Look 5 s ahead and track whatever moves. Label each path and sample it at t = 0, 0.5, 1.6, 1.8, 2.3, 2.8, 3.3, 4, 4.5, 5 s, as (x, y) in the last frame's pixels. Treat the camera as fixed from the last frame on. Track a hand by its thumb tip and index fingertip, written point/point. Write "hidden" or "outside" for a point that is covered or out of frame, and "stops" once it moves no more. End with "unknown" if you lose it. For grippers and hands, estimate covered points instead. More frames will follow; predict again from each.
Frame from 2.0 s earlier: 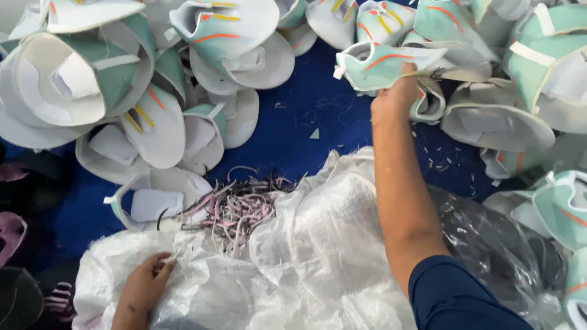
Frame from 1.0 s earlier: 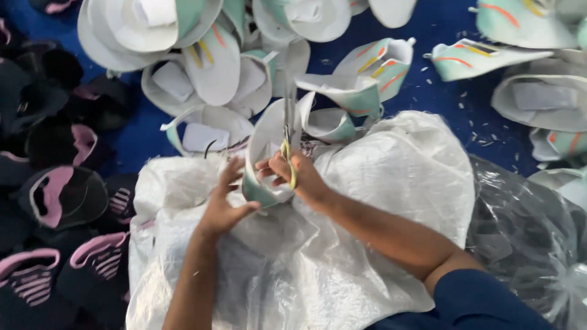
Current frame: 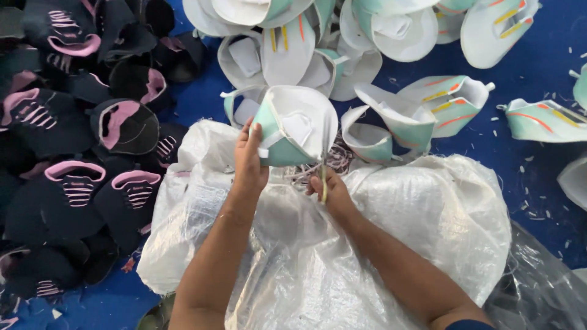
mint and white shoe upper: (293, 126) (293, 118) (290, 141) (285, 144) (298, 139) (292, 132) (293, 118) (313, 139) (287, 137) (274, 136)
yellow-handled scissors: (324, 163) (320, 179) (339, 164) (337, 156) (341, 179) (338, 175) (358, 156) (373, 145) (345, 162) (330, 169)
left hand: (256, 126)/(257, 116) (246, 111)/(253, 102) (240, 145)/(252, 135) (237, 148)/(250, 139) (262, 140)/(263, 129) (243, 132)/(252, 122) (229, 138)/(258, 124) (269, 150)/(293, 141) (278, 156)/(287, 150) (272, 145)/(262, 141)
right hand: (313, 179)/(312, 182) (316, 187)/(301, 194) (340, 168)/(318, 181) (332, 163)/(332, 172) (341, 181)/(325, 193) (340, 176)/(326, 196) (357, 164)/(342, 173) (350, 167)/(348, 156) (337, 178)/(344, 174) (344, 186)/(349, 171)

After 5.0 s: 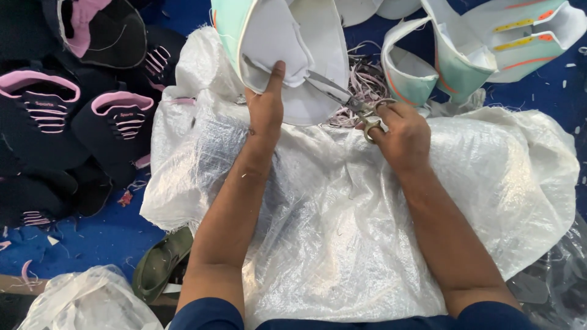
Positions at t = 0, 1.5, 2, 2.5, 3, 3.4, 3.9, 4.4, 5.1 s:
mint and white shoe upper: (283, 50) (283, 57) (292, 57) (283, 56) (272, 47) (290, 57) (329, 85) (294, 64) (308, 76)
yellow-handled scissors: (353, 104) (354, 112) (348, 111) (383, 97) (374, 107) (388, 91) (388, 93) (389, 95) (394, 93)
left hand: (281, 66)/(265, 57) (284, 69)/(268, 55) (291, 73)/(281, 63) (289, 73)/(277, 60) (260, 68)/(268, 62) (264, 66)/(277, 55) (289, 91)/(321, 82) (234, 71)/(277, 38) (247, 70)/(295, 45)
right hand: (368, 127)/(378, 109) (357, 131)/(375, 118) (350, 135)/(366, 122) (361, 122)/(379, 125) (361, 123)/(383, 125) (368, 114)/(378, 119) (357, 126)/(357, 118) (368, 123)/(405, 98) (388, 114)/(397, 117)

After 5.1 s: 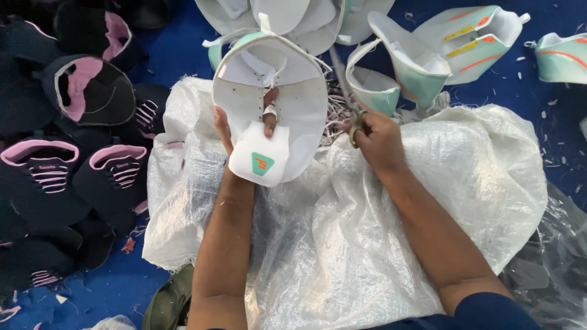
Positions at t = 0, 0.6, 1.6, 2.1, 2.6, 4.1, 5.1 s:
mint and white shoe upper: (270, 105) (279, 116) (330, 127) (190, 104) (282, 121) (265, 94) (360, 64)
yellow-handled scissors: (352, 108) (345, 113) (355, 75) (346, 113) (335, 125) (356, 102) (411, 108)
left hand: (213, 108)/(254, 80) (213, 104)/(262, 84) (303, 129)/(295, 107) (298, 123)/(282, 89) (278, 137)/(263, 110) (283, 110)/(268, 87) (309, 120)/(309, 115)
right hand: (351, 128)/(360, 129) (335, 142)/(359, 119) (349, 118)/(343, 111) (334, 141)/(342, 134) (329, 151)/(347, 142) (342, 133)/(350, 136) (390, 98)/(381, 81)

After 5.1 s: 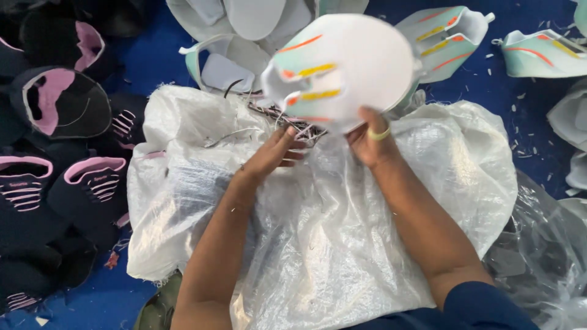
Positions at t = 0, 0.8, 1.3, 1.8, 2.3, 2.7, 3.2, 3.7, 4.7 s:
mint and white shoe upper: (339, 73) (312, 120) (303, 105) (304, 115) (278, 95) (293, 103) (302, 97) (303, 99) (290, 95)
yellow-handled scissors: (390, 115) (373, 97) (365, 96) (348, 113) (340, 118) (343, 104) (357, 97) (356, 100) (318, 154)
left hand: (292, 129)/(293, 124) (258, 116)/(264, 96) (273, 121)/(282, 110) (286, 120)/(255, 93) (285, 114)/(268, 93) (293, 150)/(298, 143) (288, 129)/(293, 129) (290, 133)/(296, 128) (256, 121)/(267, 116)
right hand: (369, 106)/(361, 89) (343, 128)/(337, 108) (336, 128)/(335, 105) (326, 140)/(321, 123) (319, 152)/(324, 127) (321, 138)/(327, 129) (328, 126)/(336, 119) (323, 126)/(332, 121) (317, 190)/(316, 185)

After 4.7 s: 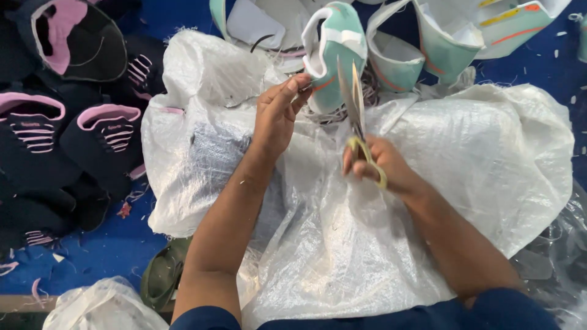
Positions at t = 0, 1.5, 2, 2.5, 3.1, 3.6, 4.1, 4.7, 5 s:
mint and white shoe upper: (334, 57) (279, 56) (237, 66) (249, 71) (252, 76) (262, 80) (273, 81) (271, 79) (258, 74)
yellow-handled scissors: (358, 130) (383, 128) (334, 132) (336, 130) (338, 130) (345, 115) (343, 118) (346, 117) (357, 124)
left hand: (290, 85)/(303, 80) (260, 88)/(267, 66) (244, 104)/(248, 93) (264, 105)/(266, 91) (260, 104)/(261, 89) (259, 100)/(266, 92) (241, 100)/(255, 92) (262, 100)/(268, 92) (282, 112)/(278, 101)
right hand: (353, 170)/(350, 163) (368, 167)/(372, 139) (341, 163)/(356, 139) (339, 163)/(355, 138) (339, 159)/(353, 136) (346, 133)/(361, 121) (342, 138)/(359, 112) (340, 138)/(365, 125) (340, 139)/(374, 133)

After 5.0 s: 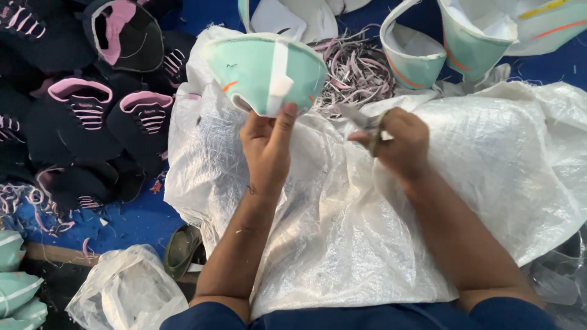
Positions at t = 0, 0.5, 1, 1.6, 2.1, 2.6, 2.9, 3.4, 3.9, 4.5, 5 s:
mint and white shoe upper: (268, 73) (255, 61) (275, 72) (264, 78) (269, 81) (272, 79) (275, 68) (249, 57) (262, 43) (301, 46) (350, 122)
yellow-handled scissors: (369, 124) (370, 115) (360, 112) (372, 110) (366, 109) (385, 106) (366, 114) (386, 105) (367, 121) (382, 101) (449, 72)
left hand: (288, 109)/(286, 99) (270, 122)/(245, 94) (274, 127)/(256, 93) (250, 117)/(239, 88) (253, 115)/(242, 91) (265, 119)/(250, 85) (281, 119)/(262, 89) (320, 138)/(293, 97) (309, 117)/(300, 112) (333, 133)/(326, 122) (279, 136)/(290, 139)
right hand: (351, 139)/(386, 134) (353, 138)/(382, 130) (344, 143)/(374, 111) (358, 135)/(390, 129) (359, 131)/(383, 113) (367, 125)/(400, 129) (349, 152)/(379, 124) (362, 128)/(388, 126) (351, 157)/(369, 131) (357, 131)/(373, 131) (460, 95)/(397, 84)

